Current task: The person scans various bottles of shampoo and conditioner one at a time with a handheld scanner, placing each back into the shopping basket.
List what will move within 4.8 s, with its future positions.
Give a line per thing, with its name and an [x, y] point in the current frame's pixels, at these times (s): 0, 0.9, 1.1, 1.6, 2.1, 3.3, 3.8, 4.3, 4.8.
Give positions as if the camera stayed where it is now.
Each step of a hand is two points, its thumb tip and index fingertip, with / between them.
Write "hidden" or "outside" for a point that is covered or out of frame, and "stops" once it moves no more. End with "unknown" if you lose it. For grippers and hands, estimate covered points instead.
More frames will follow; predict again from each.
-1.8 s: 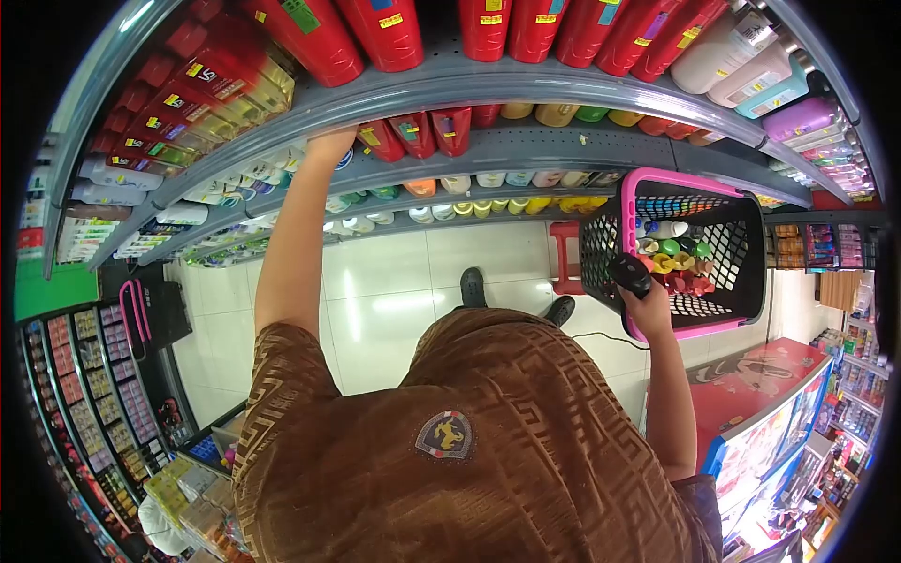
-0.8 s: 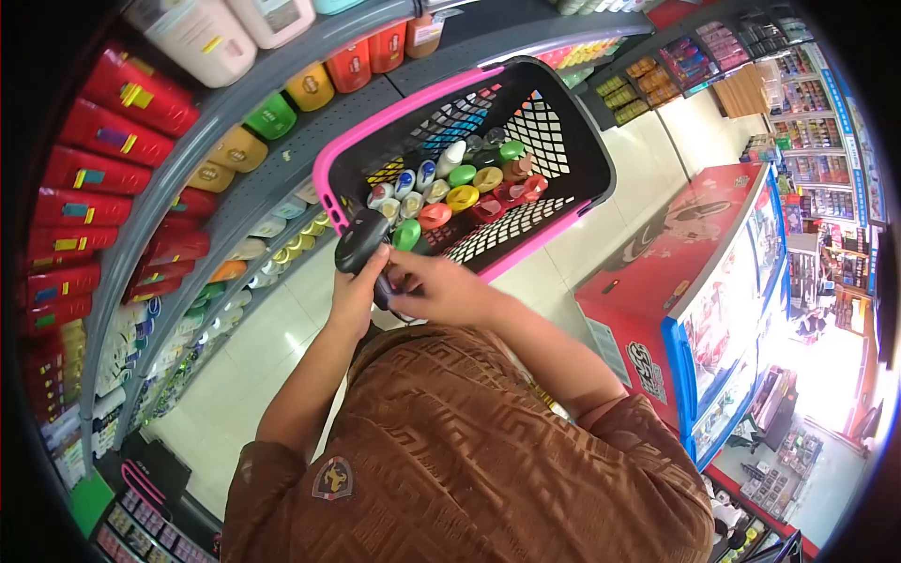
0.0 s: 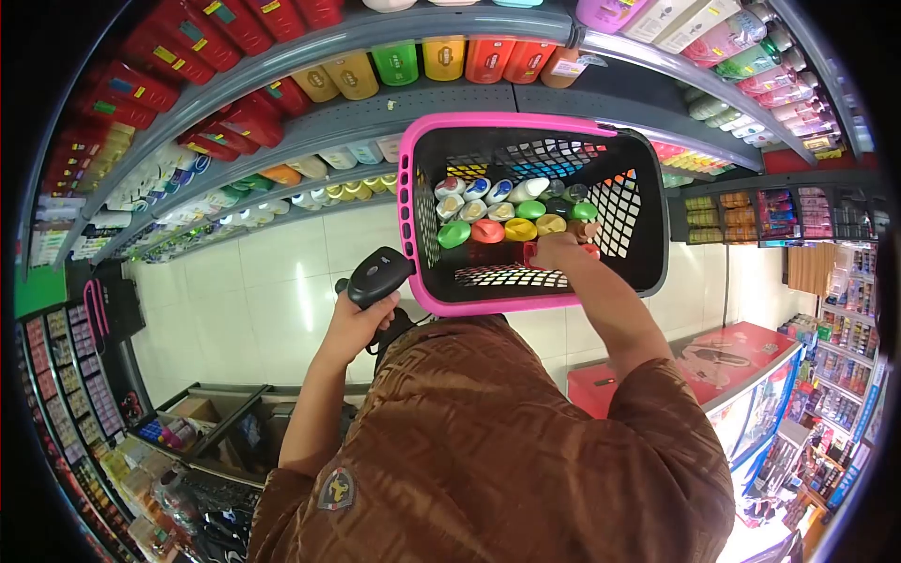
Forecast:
black handheld barcode scanner: [376, 281] [370, 231] [342, 227] [357, 339] [444, 383] [492, 368] [470, 346] [484, 346] [501, 370]
red pump bottle with purple label: [536, 255] [465, 269] [441, 238] [470, 287] [613, 345] [655, 350] [643, 347] [646, 348] [665, 360]
left hand: [396, 294]/[393, 296] [375, 241]/[408, 236] [346, 237]/[383, 227] [406, 354]/[383, 277] [428, 449]/[445, 384] [486, 431]/[489, 370] [459, 411]/[470, 348] [474, 410]/[479, 349] [483, 435]/[497, 379]
right hand: [535, 263]/[548, 256] [591, 272]/[570, 298] [581, 247]/[563, 197] [586, 269]/[534, 227] [696, 366]/[655, 246] [714, 370]/[688, 252] [718, 377]/[677, 248] [729, 361]/[679, 253] [737, 375]/[693, 262]

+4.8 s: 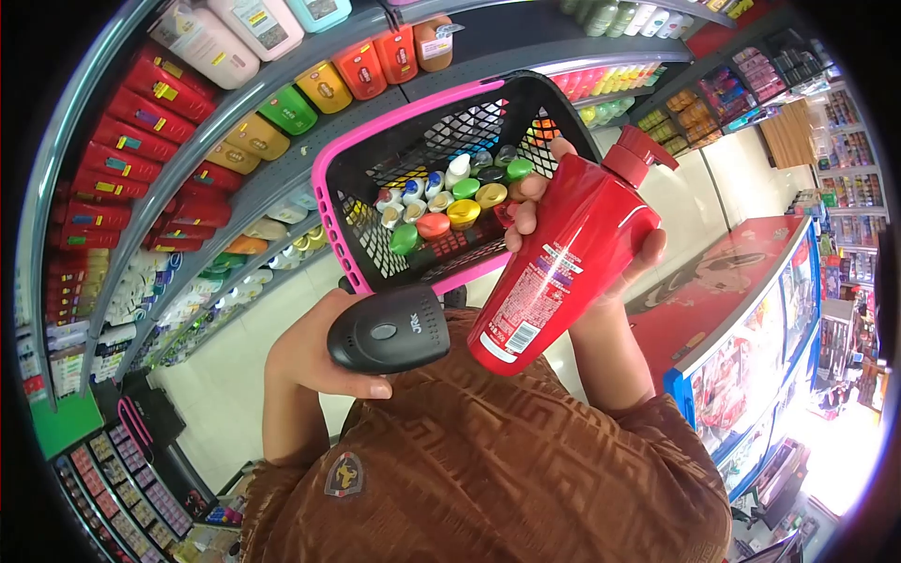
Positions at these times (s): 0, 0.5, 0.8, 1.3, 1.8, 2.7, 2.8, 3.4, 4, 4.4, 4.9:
black handheld barcode scanner: [389, 331] [394, 351] [382, 353] [343, 356] [263, 341] [158, 325] [163, 323] [182, 328] [202, 309] [220, 306] [203, 351]
red pump bottle with purple label: [567, 259] [558, 257] [541, 255] [497, 261] [398, 246] [217, 303] [215, 299] [240, 299] [241, 263] [239, 259] [214, 199]
left hand: [384, 397]/[397, 342] [392, 419]/[404, 363] [378, 418]/[390, 366] [338, 417]/[350, 363] [270, 393]/[279, 349] [179, 366]/[170, 316] [182, 373]/[175, 310] [197, 393]/[192, 311] [179, 283]/[222, 285] [213, 293]/[234, 294] [203, 347]/[213, 345]
right hand: [683, 240]/[557, 143] [670, 231]/[548, 143] [657, 230]/[529, 141] [578, 230]/[452, 149] [385, 208]/[332, 157] [146, 291]/[138, 246] [140, 292]/[137, 244] [138, 311]/[143, 234] [158, 247]/[176, 233] [198, 255]/[207, 239] [196, 205]/[199, 187]

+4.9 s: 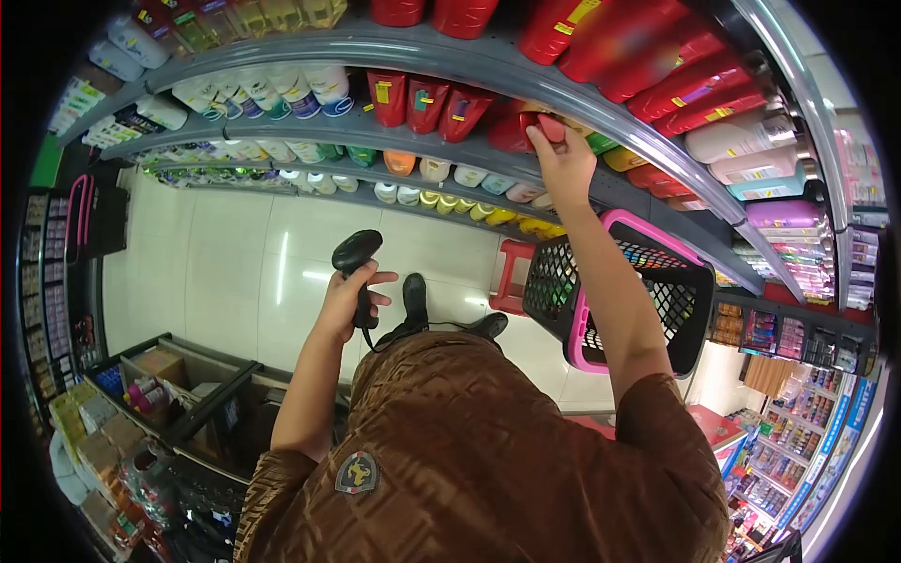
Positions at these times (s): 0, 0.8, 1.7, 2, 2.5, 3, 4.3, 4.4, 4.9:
black handheld barcode scanner: [358, 265] [366, 265] [400, 248] [507, 251] [600, 304] [556, 351] [651, 347] [654, 347] [660, 366]
red pump bottle with purple label: [517, 132] [501, 126] stops
red pump bottle with blue label: hidden hidden [626, 327] [626, 327] [626, 327] [625, 327] [706, 352] [708, 352] [704, 366]
left hand: [372, 265]/[374, 267] [382, 266]/[383, 268] [416, 254]/[417, 253] [519, 262]/[515, 266] [606, 316]/[599, 318] [570, 358]/[562, 356] [664, 379]/[646, 346] [665, 386]/[650, 345] [662, 418]/[662, 352]
right hand: [533, 133]/[549, 123] [499, 87]/[522, 73] [529, 262]/[533, 246] [581, 352]/[586, 344] [648, 334]/[652, 328] [622, 330]/[628, 328] [728, 374]/[710, 341] [723, 376]/[705, 342] [713, 388]/[701, 354]

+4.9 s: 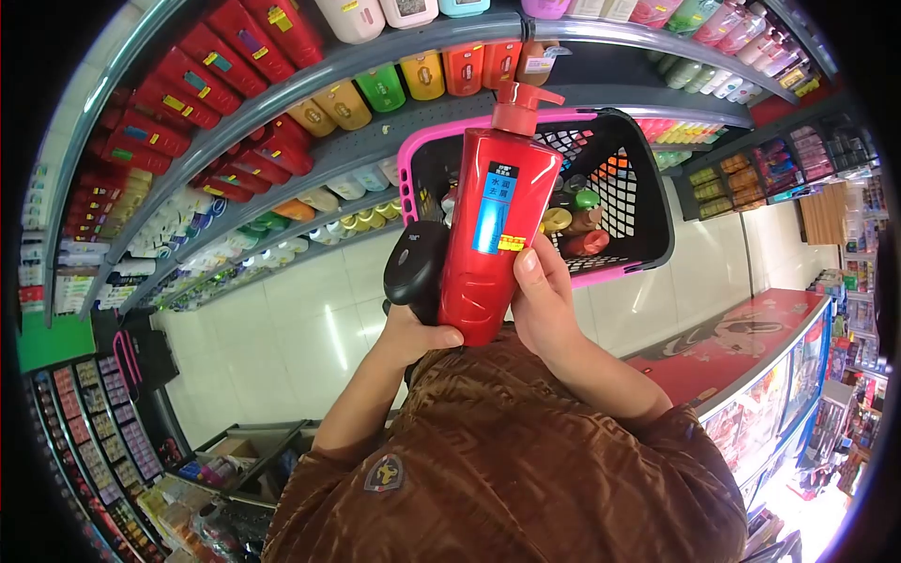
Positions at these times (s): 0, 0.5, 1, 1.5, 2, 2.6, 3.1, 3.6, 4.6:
black handheld barcode scanner: [415, 266] [366, 275] [304, 341] [204, 380] [210, 384] [204, 283] [222, 264] [245, 264] [204, 294]
red pump bottle with blue label: [496, 225] [448, 228] [350, 263] [264, 331] [239, 317] [243, 250] [251, 222] [288, 248] [301, 141]
left hand: [464, 337]/[451, 245] [424, 336]/[401, 257] [332, 368]/[305, 318] [215, 413]/[212, 382] [209, 409]/[213, 373] [221, 309]/[225, 281] [253, 290]/[239, 243] [257, 309]/[266, 257] [218, 304]/[219, 290]
right hand: [524, 252]/[496, 212] [470, 253]/[455, 213] [334, 266]/[352, 234] [283, 306]/[247, 289] [245, 294]/[235, 285] [238, 243]/[247, 230] [235, 244]/[266, 192] [288, 219]/[321, 204] [288, 145]/[319, 108]

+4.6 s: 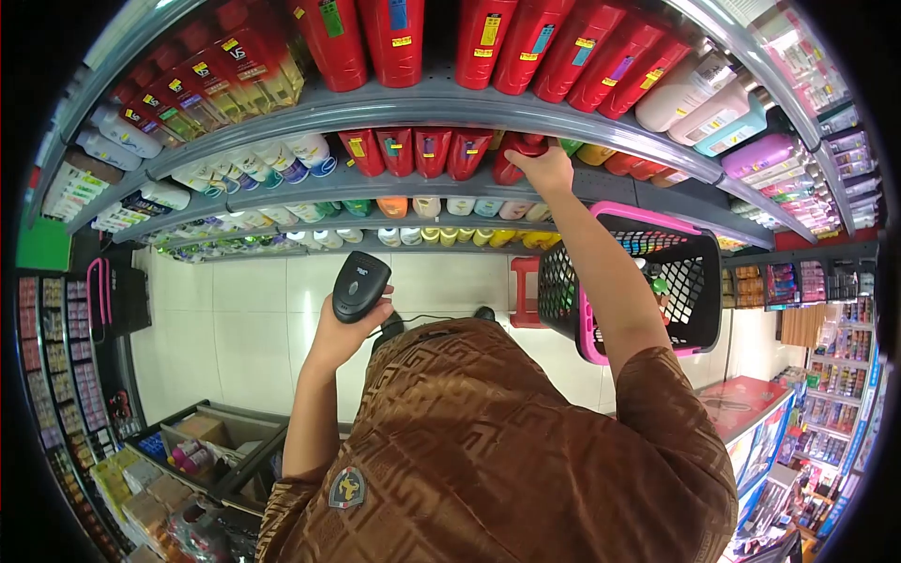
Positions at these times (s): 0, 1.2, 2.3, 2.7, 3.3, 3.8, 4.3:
black handheld barcode scanner: [360, 286] [350, 286] [342, 280] [369, 275] [485, 294] [519, 318] [520, 323]
left hand: [391, 308]/[388, 287] [379, 310]/[375, 295] [366, 302]/[362, 291] [384, 300]/[374, 296] [500, 315]/[486, 314] [538, 337]/[522, 337] [540, 340]/[523, 337]
right hand: [509, 156]/[543, 136] [499, 159]/[518, 136] [487, 231]/[493, 218] [497, 302]/[499, 296] [671, 303]/[669, 299] [659, 318]/[662, 313] [647, 313]/[646, 313]

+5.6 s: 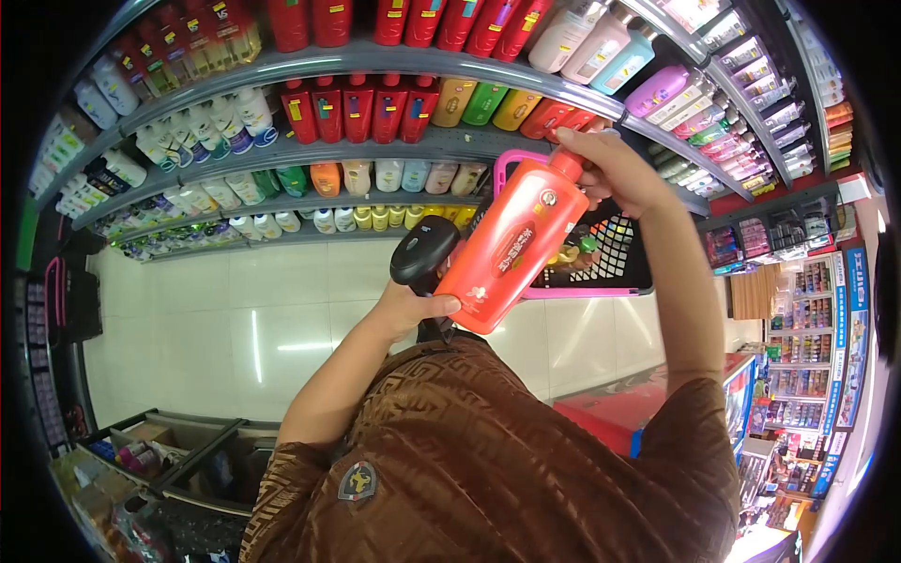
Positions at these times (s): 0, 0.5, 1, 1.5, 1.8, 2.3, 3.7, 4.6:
black handheld barcode scanner: [424, 253] [488, 269] [506, 275] [529, 262] [531, 259] [481, 191] [341, 150] [268, 150]
orange pump bottle: [512, 242] [518, 225] [558, 217] [565, 207] [571, 205] [537, 201] [404, 161] [311, 146]
left hand: [463, 309]/[453, 247] [502, 306]/[484, 249] [512, 307]/[506, 272] [536, 287]/[535, 257] [545, 285]/[537, 254] [518, 224]/[500, 204] [376, 199]/[377, 145] [293, 196]/[303, 138]
right hand: [561, 138]/[556, 169] [527, 217]/[497, 218] [596, 213]/[525, 205] [606, 203]/[530, 199] [606, 197]/[538, 195] [566, 195]/[523, 195] [429, 149]/[429, 137] [329, 63]/[346, 87]

